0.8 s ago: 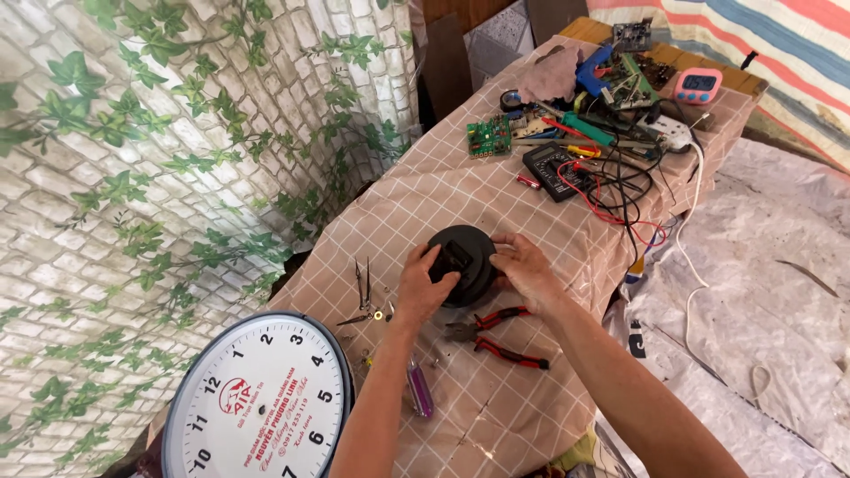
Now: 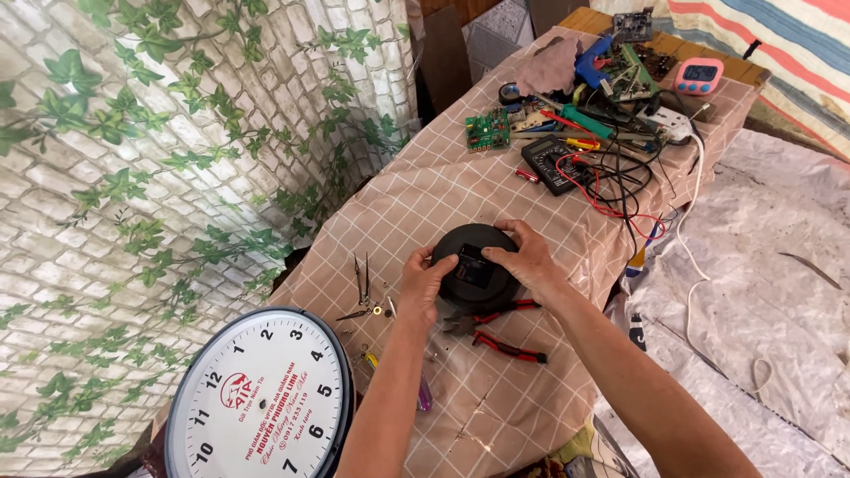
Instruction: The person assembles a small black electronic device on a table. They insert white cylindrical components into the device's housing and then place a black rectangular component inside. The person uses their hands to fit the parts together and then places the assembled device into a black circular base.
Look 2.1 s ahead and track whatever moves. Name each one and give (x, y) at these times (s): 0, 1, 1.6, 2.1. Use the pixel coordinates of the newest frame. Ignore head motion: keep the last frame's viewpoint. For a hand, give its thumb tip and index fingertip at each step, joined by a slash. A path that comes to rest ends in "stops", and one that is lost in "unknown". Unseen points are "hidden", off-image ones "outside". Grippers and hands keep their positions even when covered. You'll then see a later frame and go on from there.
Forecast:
left hand: (462, 254)/(442, 246) (454, 253)/(433, 257) (454, 267)/(426, 270) (455, 267)/(427, 275)
right hand: (482, 251)/(494, 224) (487, 280)/(499, 227) (493, 274)/(493, 234) (494, 277)/(494, 237)

